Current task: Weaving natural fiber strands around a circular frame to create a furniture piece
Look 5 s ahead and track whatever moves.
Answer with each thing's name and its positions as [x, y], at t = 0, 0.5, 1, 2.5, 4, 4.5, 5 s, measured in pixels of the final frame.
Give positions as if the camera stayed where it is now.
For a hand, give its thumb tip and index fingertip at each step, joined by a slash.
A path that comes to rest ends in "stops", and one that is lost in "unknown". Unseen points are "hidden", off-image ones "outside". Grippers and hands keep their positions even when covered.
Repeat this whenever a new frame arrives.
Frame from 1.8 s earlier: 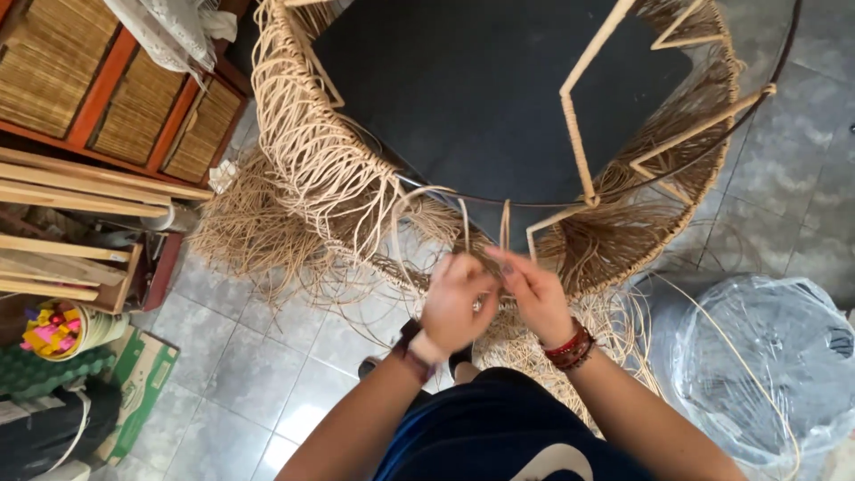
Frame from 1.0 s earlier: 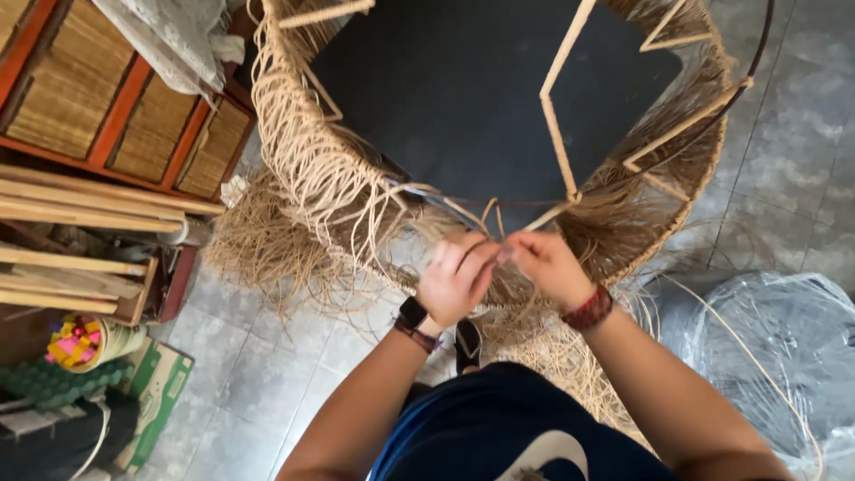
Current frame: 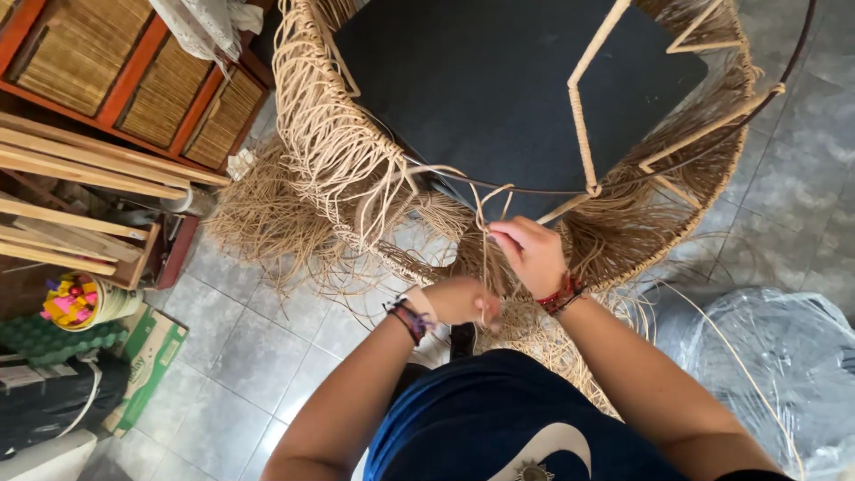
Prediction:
tan fiber strand: [482, 230] [465, 227] [465, 226] [448, 221] [463, 184] [455, 156] [445, 168]
left hand: [493, 301]/[497, 308] [489, 295]/[485, 299] [484, 263]/[497, 264] [459, 302]/[461, 308] [449, 172]/[461, 173] [445, 104]/[447, 112] [431, 88]/[434, 98]
right hand: [495, 233]/[487, 231] [479, 229]/[473, 224] [481, 228]/[476, 223] [469, 228]/[463, 223] [484, 231]/[475, 220] [478, 232]/[469, 233] [470, 246]/[463, 249]

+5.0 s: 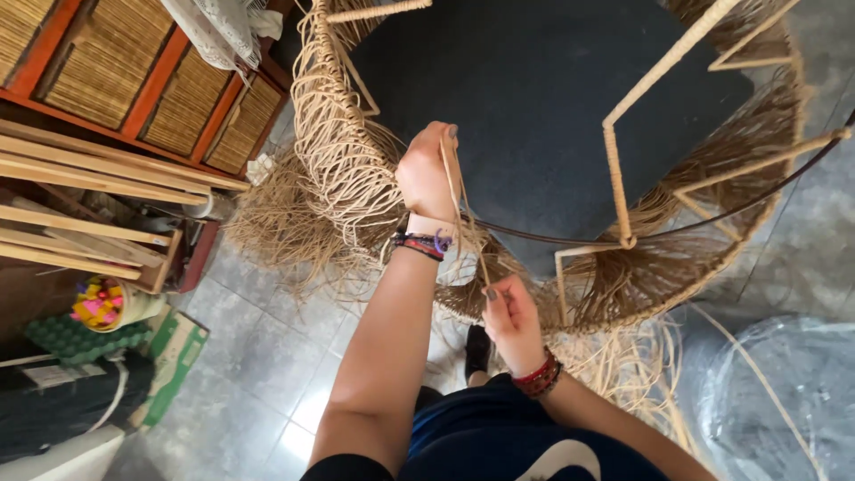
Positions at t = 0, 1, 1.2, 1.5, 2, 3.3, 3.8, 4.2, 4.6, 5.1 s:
tan fiber strand: [468, 224] [384, 261] [362, 272] [402, 256] hidden hidden hidden hidden hidden hidden
left hand: [454, 128]/[457, 137] [368, 326]/[361, 313] [325, 332]/[303, 318] [397, 370]/[395, 358] outside outside outside outside outside outside
right hand: [491, 292]/[483, 293] [435, 206]/[438, 200] [434, 220]/[440, 198] [495, 390]/[508, 361] outside outside outside outside outside outside

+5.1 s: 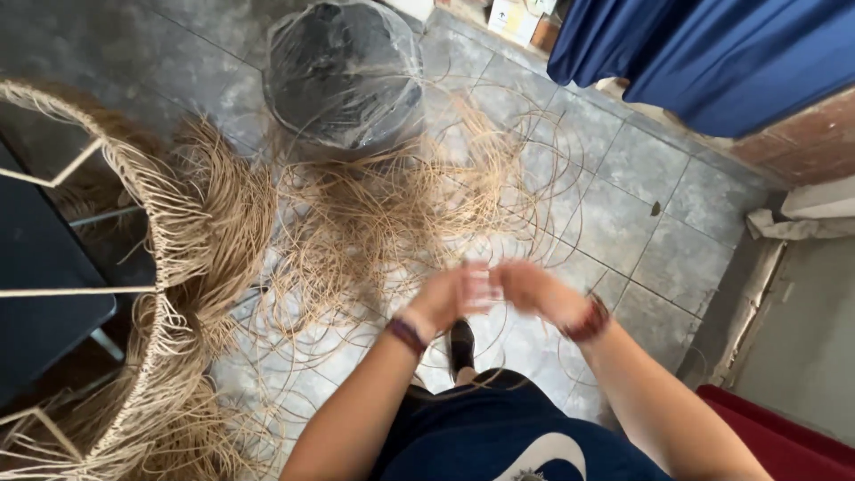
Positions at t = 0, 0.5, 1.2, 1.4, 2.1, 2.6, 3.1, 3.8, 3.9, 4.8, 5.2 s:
tan fiber strand: [492, 283] [495, 297] [469, 281] [470, 283] [466, 292] [452, 312] [472, 283] [468, 308] [465, 319] [474, 281] [463, 267]
left hand: [481, 274]/[494, 278] [479, 291]/[497, 293] [474, 310]/[487, 319] [468, 311]/[477, 326] [457, 325]/[472, 323] [415, 244]/[436, 231] [446, 277]/[468, 265] [447, 251]/[465, 247] [452, 259]/[467, 269] [483, 302]/[491, 313] [465, 266]/[468, 249]
right hand: [511, 278]/[501, 300] [520, 275]/[504, 290] [497, 252]/[475, 254] [496, 247]/[481, 214] [490, 273]/[482, 276] [493, 334]/[485, 343] [482, 281]/[474, 300] [485, 327]/[482, 344] [484, 317]/[473, 327] [474, 230]/[448, 227] [466, 272]/[456, 279]

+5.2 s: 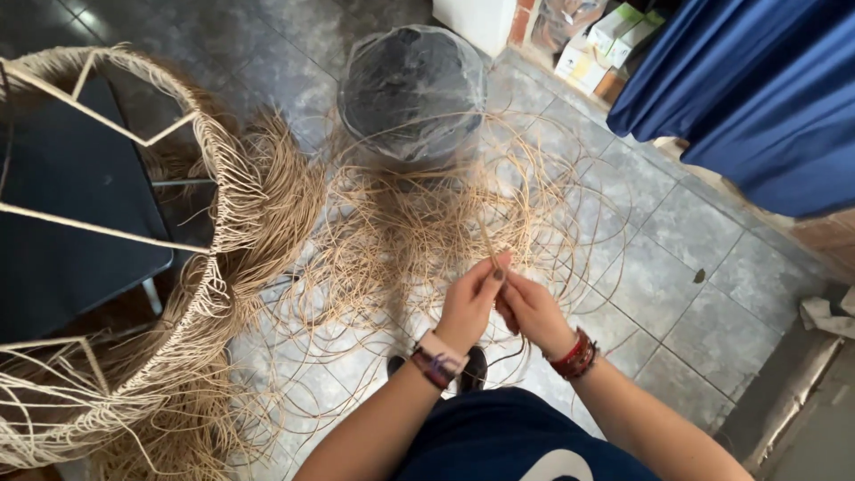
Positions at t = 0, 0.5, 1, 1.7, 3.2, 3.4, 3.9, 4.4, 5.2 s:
tan fiber strand: [502, 278] [486, 282] [476, 273] [458, 300] [121, 379] [72, 370] [15, 331] [14, 341] [16, 354]
left hand: [506, 274]/[511, 261] [479, 304]/[490, 311] [424, 290]/[438, 281] [415, 246]/[432, 245] [116, 439]/[125, 434] [70, 466]/outside [55, 419]/[41, 441] [27, 376]/outside outside
right hand: [504, 285]/[493, 289] [525, 242]/[493, 241] [504, 265]/[498, 286] [489, 322]/[500, 335] [131, 344]/[142, 346] [116, 291]/[134, 287] [10, 271]/[17, 278] [6, 302]/[21, 307] [63, 252]/[62, 267]

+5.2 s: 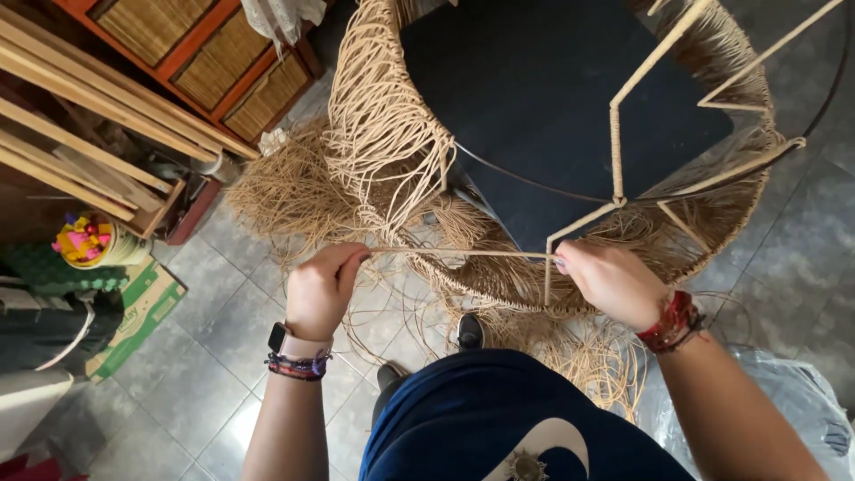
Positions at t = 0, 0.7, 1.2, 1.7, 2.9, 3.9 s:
tan fiber strand: [461, 253] [495, 165] [521, 208] [524, 192] [517, 201] [492, 208]
left hand: [365, 256]/[370, 251] [490, 202]/[494, 160] [510, 252]/[512, 248] [520, 194]/[519, 186] [511, 226]/[517, 221] [492, 287]/[485, 298]
right hand: [571, 264]/[549, 250] [524, 170]/[529, 173] [518, 253]/[509, 237] [541, 218]/[537, 221] [534, 225]/[524, 226] [503, 212]/[495, 211]

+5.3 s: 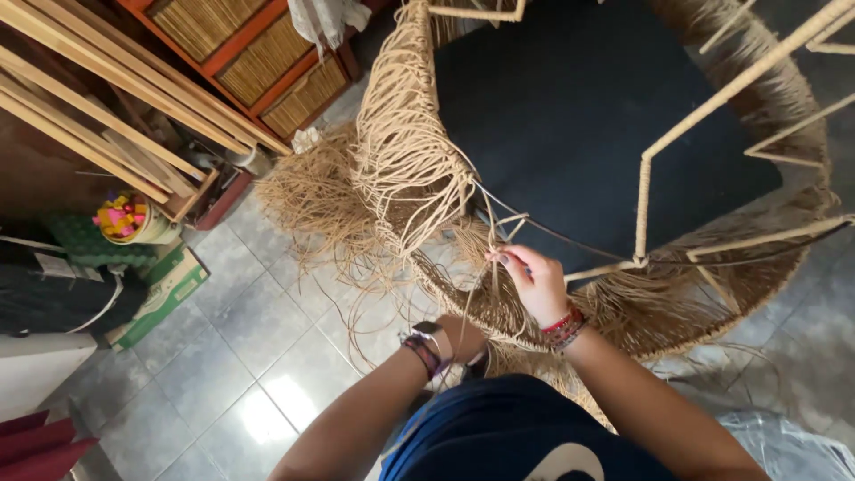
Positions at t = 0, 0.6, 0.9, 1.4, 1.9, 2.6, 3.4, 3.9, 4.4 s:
tan fiber strand: [493, 247] [489, 242] [486, 244] [484, 244] [488, 250] [513, 221] [509, 220] [498, 248] [500, 237]
left hand: [492, 323]/[487, 326] [479, 338]/[479, 335] [494, 307]/[502, 293] [479, 291]/[475, 305] [480, 288]/[474, 270] [515, 183]/[513, 184] [517, 143]/[516, 148] [478, 265]/[490, 284] [486, 262]/[494, 261]
right hand: [495, 252]/[492, 247] [502, 253]/[497, 250] [499, 252]/[494, 250] [495, 254]/[491, 249] [499, 263]/[493, 257] [525, 256]/[519, 253] [519, 279]/[510, 274] [484, 306]/[490, 308] [522, 222]/[522, 214]

